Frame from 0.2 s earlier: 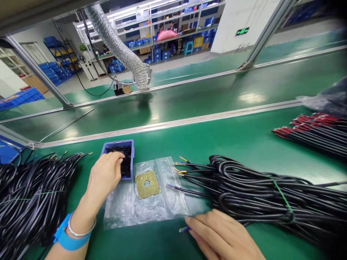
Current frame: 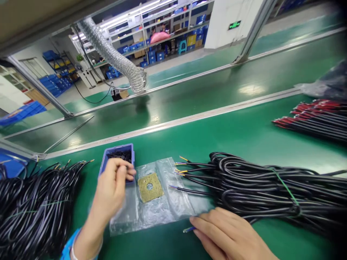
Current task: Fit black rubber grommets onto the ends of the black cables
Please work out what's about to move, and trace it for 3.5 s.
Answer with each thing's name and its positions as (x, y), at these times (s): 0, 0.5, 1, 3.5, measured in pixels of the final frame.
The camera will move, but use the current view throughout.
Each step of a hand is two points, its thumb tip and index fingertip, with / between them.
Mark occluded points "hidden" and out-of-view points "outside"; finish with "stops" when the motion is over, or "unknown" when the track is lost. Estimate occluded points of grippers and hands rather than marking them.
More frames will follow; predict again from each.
black cable bundle with green tie: (274, 188) (279, 188) (286, 185) (287, 187)
black rubber grommet: (129, 171) (160, 182) (168, 193) (201, 211)
left hand: (126, 166)/(130, 165) (156, 186)/(158, 185) (164, 188)/(162, 197) (197, 214)/(191, 196)
right hand: (202, 226)/(189, 222) (208, 226)/(196, 225) (213, 220)/(204, 216) (221, 218)/(207, 214)

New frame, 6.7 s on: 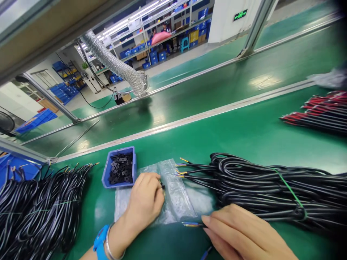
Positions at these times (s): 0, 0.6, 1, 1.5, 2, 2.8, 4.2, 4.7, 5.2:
black cable bundle with green tie: (277, 191) (284, 189) (286, 189) (289, 189) (288, 190) (287, 191) (278, 194) (269, 188) (261, 182)
black rubber grommet: (162, 186) (176, 205) (175, 204) (176, 207) (184, 212) (195, 219) (211, 253) (196, 231) (196, 231)
left hand: (161, 189)/(163, 194) (177, 209)/(171, 205) (179, 211)/(174, 201) (181, 220)/(174, 203) (195, 228)/(185, 206) (208, 230)/(199, 217) outside (124, 170)/(126, 165) (126, 168)/(126, 168)
right hand: (215, 224)/(202, 221) (207, 216)/(198, 210) (209, 219)/(199, 213) (209, 219)/(200, 215) (208, 219)/(200, 215) (210, 222)/(198, 218) (200, 197)/(197, 204) unknown

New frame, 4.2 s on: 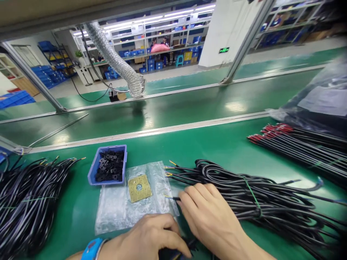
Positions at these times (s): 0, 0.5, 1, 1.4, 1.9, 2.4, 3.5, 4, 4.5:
black cable bundle with green tie: (247, 195) (241, 189) (236, 184) (243, 190) (251, 191) (253, 191) (258, 192) (260, 193) (254, 192)
black rubber grommet: (190, 248) (179, 228) stops
black rubber grommet: hidden hidden hidden (149, 185) (158, 191) (165, 196) (167, 202) (176, 208) (180, 212)
left hand: outside (114, 167)/(116, 162) (118, 165)/(117, 165) (148, 188)/(149, 190) (156, 185)/(153, 194) (170, 204)/(158, 200) (173, 211)/(159, 202) (182, 219)/(167, 203) (189, 228)/(176, 211)

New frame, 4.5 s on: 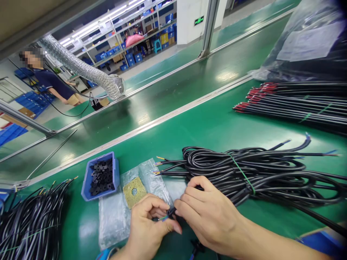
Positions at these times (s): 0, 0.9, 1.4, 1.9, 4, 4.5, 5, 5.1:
black cable bundle with green tie: (239, 173) (241, 170) (239, 175) (236, 177) hidden (219, 172) (235, 176) (238, 177)
black rubber grommet: (172, 212) (176, 206) (174, 207) (177, 209) hidden hidden hidden hidden
left hand: (183, 226)/(169, 211) (181, 212)/(178, 205) (170, 211)/(166, 196) (172, 214)/(171, 201) (120, 187)/(120, 181) (140, 199)/(148, 182) (156, 200)/(152, 193) (156, 201)/(152, 195)
right hand: (185, 209)/(183, 218) (184, 206)/(186, 208) (181, 206)/(179, 208) (183, 206)/(180, 211) unknown

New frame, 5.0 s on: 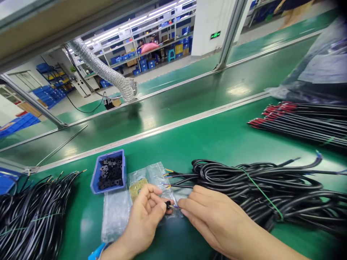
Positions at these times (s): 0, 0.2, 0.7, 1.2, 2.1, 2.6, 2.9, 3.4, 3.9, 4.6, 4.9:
black cable bundle with green tie: (252, 188) (254, 189) (255, 189) (259, 187) (256, 183) (264, 186) (262, 189) (264, 186) (267, 189) (263, 191) (259, 190)
black rubber grommet: (168, 205) (168, 206) (169, 205) (173, 208) (174, 207) (174, 207) (175, 209) (178, 208) (184, 202) (192, 207) (191, 209)
left hand: (166, 200)/(160, 193) (166, 202)/(161, 196) (175, 213)/(167, 197) (177, 216)/(171, 201) unknown
right hand: (186, 206)/(180, 213) (185, 206)/(183, 215) (186, 209)/(191, 221) (187, 209)/(189, 217) (186, 213)/(192, 214) (184, 212)/(191, 214) (183, 208)/(191, 216) (183, 210)/(191, 216) (208, 204)/(202, 212) (200, 206)/(197, 214) (204, 207)/(196, 215)

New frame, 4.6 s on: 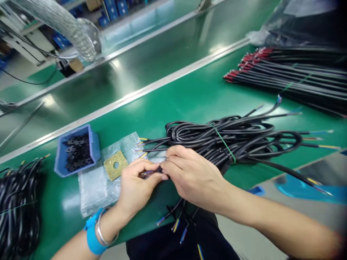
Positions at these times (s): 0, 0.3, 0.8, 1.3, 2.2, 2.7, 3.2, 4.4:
black cable bundle with green tie: (221, 142) (218, 143) (218, 142) (217, 146) (199, 145) (195, 145) (192, 145) (215, 146)
black rubber grommet: (160, 170) (160, 172) (158, 172) (163, 186) hidden hidden hidden hidden
black rubber grommet: hidden hidden hidden hidden hidden hidden (111, 176) (131, 176)
left hand: (166, 175)/(160, 170) (166, 176)/(161, 173) (157, 182)/(153, 169) (154, 196)/(160, 185) (73, 154)/(81, 147) (80, 145)/(86, 145) (111, 173)/(116, 174) (129, 175)/(127, 181)
right hand: (167, 168)/(165, 174) (171, 168)/(165, 175) (171, 168)/(166, 178) (175, 182)/(162, 187) (168, 177)/(151, 184) unknown

